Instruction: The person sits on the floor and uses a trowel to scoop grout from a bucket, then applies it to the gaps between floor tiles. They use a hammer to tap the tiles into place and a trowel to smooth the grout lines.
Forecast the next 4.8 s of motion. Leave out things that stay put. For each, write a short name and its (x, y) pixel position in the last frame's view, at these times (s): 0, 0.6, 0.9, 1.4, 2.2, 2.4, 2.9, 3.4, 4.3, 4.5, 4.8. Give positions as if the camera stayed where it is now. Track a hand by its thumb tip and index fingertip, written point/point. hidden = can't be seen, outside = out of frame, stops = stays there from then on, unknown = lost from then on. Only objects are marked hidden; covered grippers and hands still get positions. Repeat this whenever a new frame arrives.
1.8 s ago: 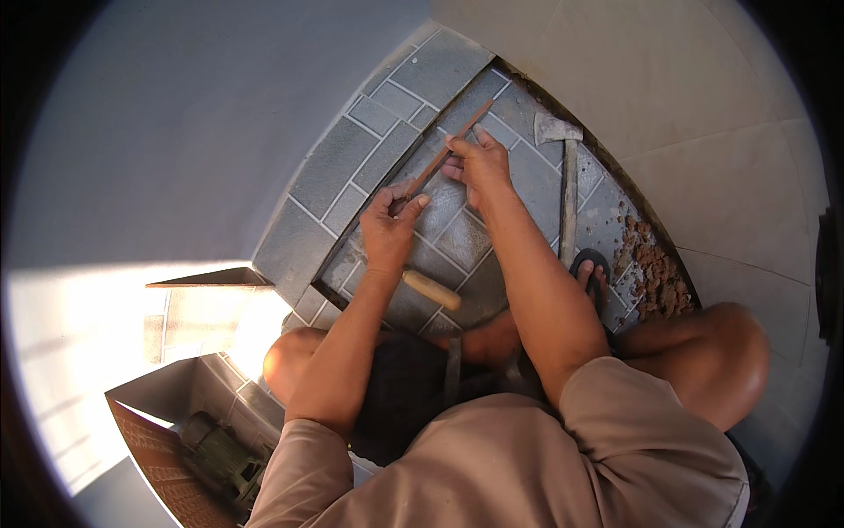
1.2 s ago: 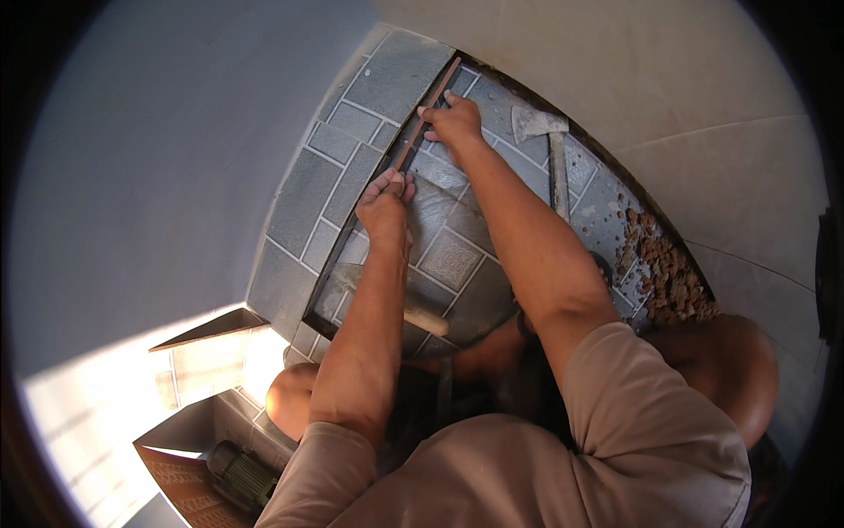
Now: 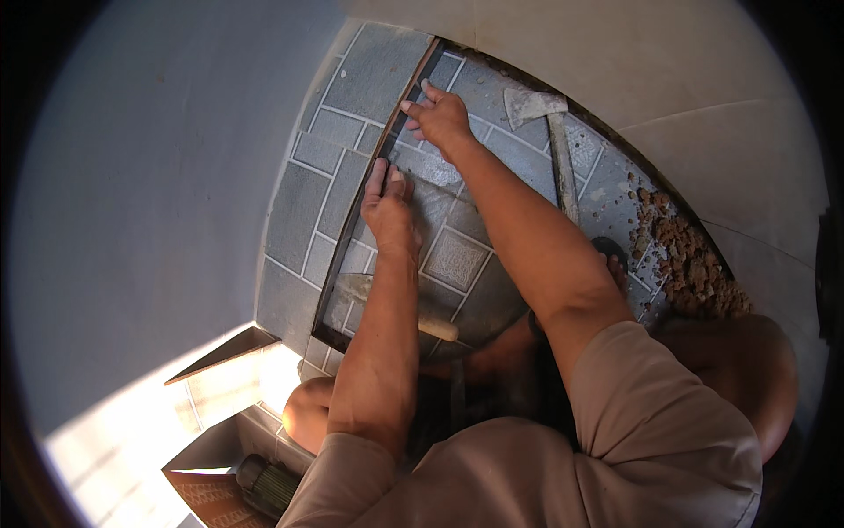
narrow grey tile strip with terracotta back: (404, 96) (401, 95) (399, 96) (407, 97) (475, 123) (500, 130) (487, 136) (473, 140) (479, 137) (489, 129) (483, 124)
left hand: (400, 174)/(383, 162) (398, 180)/(384, 168) (400, 178)/(380, 163) (396, 198)/(392, 190) (295, 321)/(295, 321) (282, 325)/(278, 319) (298, 336)/(293, 326) (302, 338)/(291, 327) (308, 329)/(293, 321) (304, 327)/(295, 315) (305, 326)/(300, 322)
right hand: (400, 108)/(424, 86) (401, 104)/(426, 84) (400, 106)/(426, 84) (402, 105)/(427, 88) (476, 126)/(481, 119) (504, 146)/(509, 131) (494, 152)/(503, 146) (489, 153)/(498, 151) (495, 153)/(503, 144) (502, 148)/(511, 141) (407, 253)/(423, 241)

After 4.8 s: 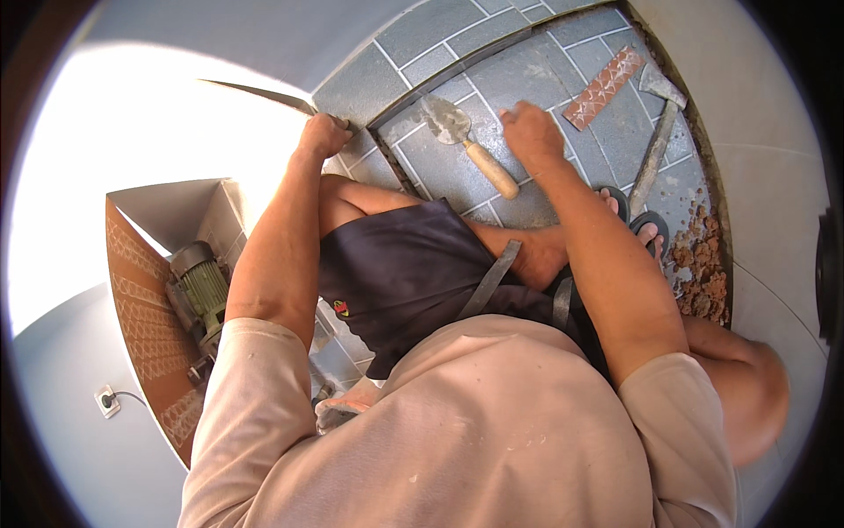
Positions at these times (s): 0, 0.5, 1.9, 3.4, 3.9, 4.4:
hatchet-style hammer with wooden handle: (657, 145) (657, 145) (675, 99) (582, 93) (585, 93) (575, 96)
left hand: (350, 133)/(345, 129) (377, 121)/(349, 122) (414, 115)/(405, 55) (407, 100)/(397, 59) stops
right hand: (504, 113)/(517, 118) (515, 126)/(530, 126) (667, 68)/(678, 81) (572, 90)/(581, 69) stops

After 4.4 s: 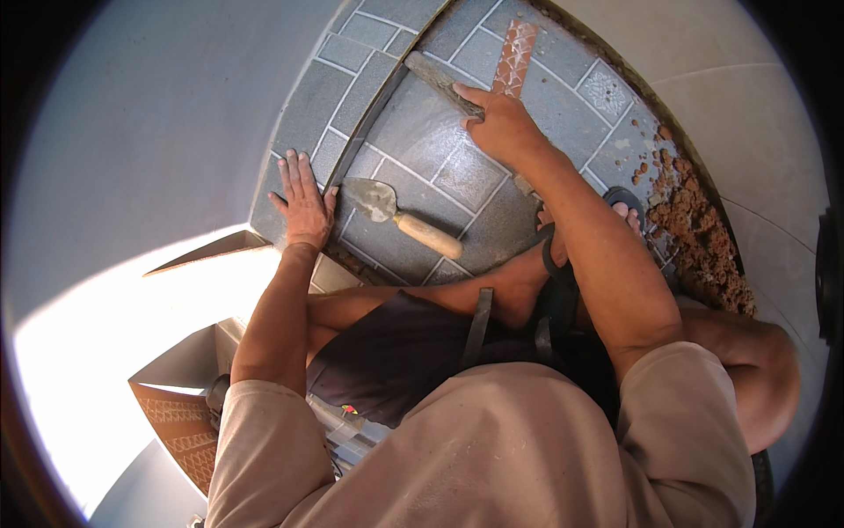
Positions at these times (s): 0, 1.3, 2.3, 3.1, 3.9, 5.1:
hatchet-style hammer with wooden handle: (479, 114) (477, 113) (481, 112) (491, 106) (482, 119) (578, 83)
right hand: (471, 113)/(470, 81) (467, 120)/(463, 84) (471, 120)/(467, 85) (468, 119)/(467, 85) (467, 130)/(465, 97) (580, 96)/(590, 74)

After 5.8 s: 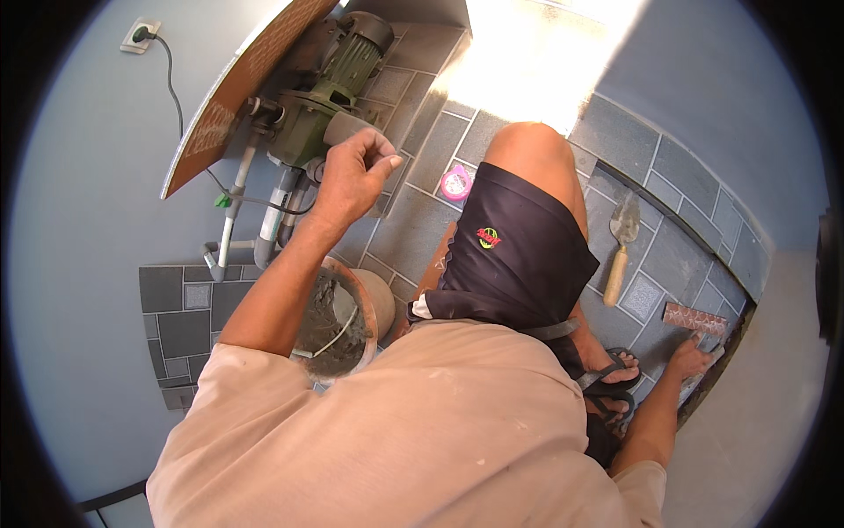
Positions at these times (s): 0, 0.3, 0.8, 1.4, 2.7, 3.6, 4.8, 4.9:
narrow grey tile strip with terracotta back: (694, 319) (695, 321) (731, 273) (692, 196) (674, 187) (337, 467) (365, 401) (361, 391)
pointed trowel with wooden handle: (621, 248) (621, 248) (621, 248) (621, 248) (621, 248) (620, 250) (305, 318) (313, 319)
left hand: (395, 157)/(383, 163) (438, 193)/(426, 204) (427, 208)/(399, 200) (435, 223)/(391, 197) (434, 210)/(399, 196) (313, 486)/(365, 431) (345, 382)/(353, 381) (350, 372)/(351, 372)
right hand: (697, 333)/(710, 354) (694, 306)/(711, 331) (722, 281)/(723, 277) (686, 223)/(707, 199) (666, 192)/(681, 173) (601, 235)/(628, 223) (352, 301)/(350, 285) (342, 298)/(345, 285)

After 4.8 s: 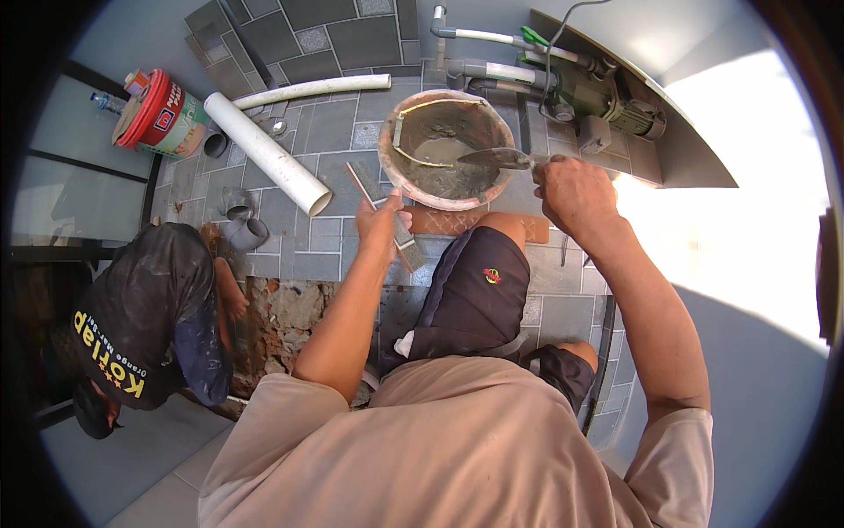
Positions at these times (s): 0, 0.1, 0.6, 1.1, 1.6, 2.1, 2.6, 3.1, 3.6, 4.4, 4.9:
narrow grey tile strip with terracotta back: (385, 218) (389, 209) (398, 211) (398, 210) (396, 210) (397, 207) (400, 223) (451, 177) (451, 184) (444, 160) (437, 144)
pointed trowel with wooden handle: (527, 161) (499, 156) (452, 175) (447, 177) (455, 177) (466, 171) (510, 190) (526, 165) (505, 160) (494, 150) (489, 168)
left hand: (397, 191)/(389, 195) (404, 189)/(393, 189) (417, 198)/(401, 189) (417, 196)/(399, 186) (416, 194)/(400, 190) (416, 189)/(405, 186) (388, 200)/(398, 196) (441, 134)/(469, 144) (439, 144)/(455, 146) (420, 129)/(434, 126) (414, 109)/(432, 104)
right hand: (544, 191)/(547, 183) (519, 173)/(522, 170) (468, 183)/(471, 183) (468, 182)/(470, 182) (472, 177)/(474, 177) (473, 176)/(486, 184) (513, 216)/(513, 219) (518, 200)/(527, 190) (513, 199)/(519, 186) (495, 185)/(502, 174) (493, 207)/(502, 193)

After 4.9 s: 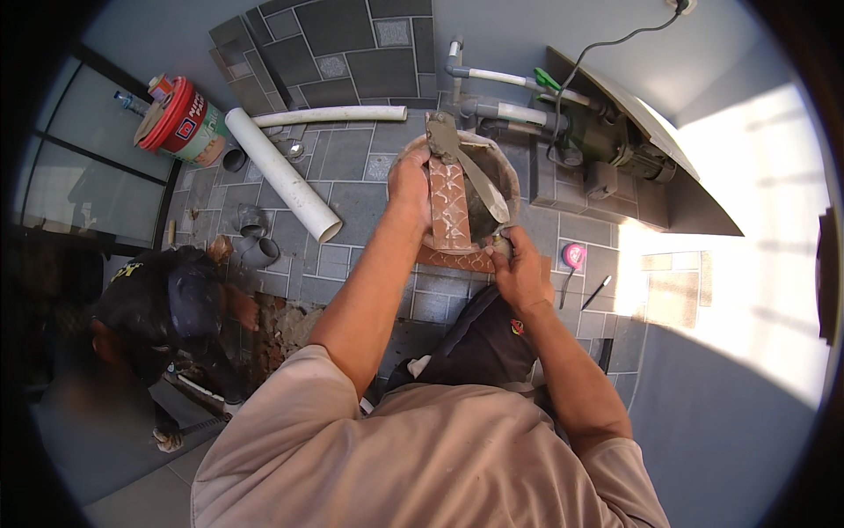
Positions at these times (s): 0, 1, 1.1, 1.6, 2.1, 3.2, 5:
narrow grey tile strip with terracotta back: (447, 185) (397, 233) (396, 233) (397, 231) (426, 196) (398, 166) (381, 189)
pointed trowel with wooden handle: (496, 211) (474, 209) (472, 207) (481, 211) (490, 207) (515, 227) (491, 235)
left hand: (427, 148)/(445, 144) (376, 214)/(399, 206) (376, 214)/(399, 207) (376, 211)/(395, 202) (400, 173)/(415, 165) (369, 150)/(391, 137) (352, 177)/(372, 163)
right hand: (498, 250)/(507, 237) (483, 209)/(490, 212) (485, 206)/(491, 208) (495, 215)/(499, 224) (506, 233)/(505, 215) (527, 246)/(526, 232) (499, 262)/(502, 243)

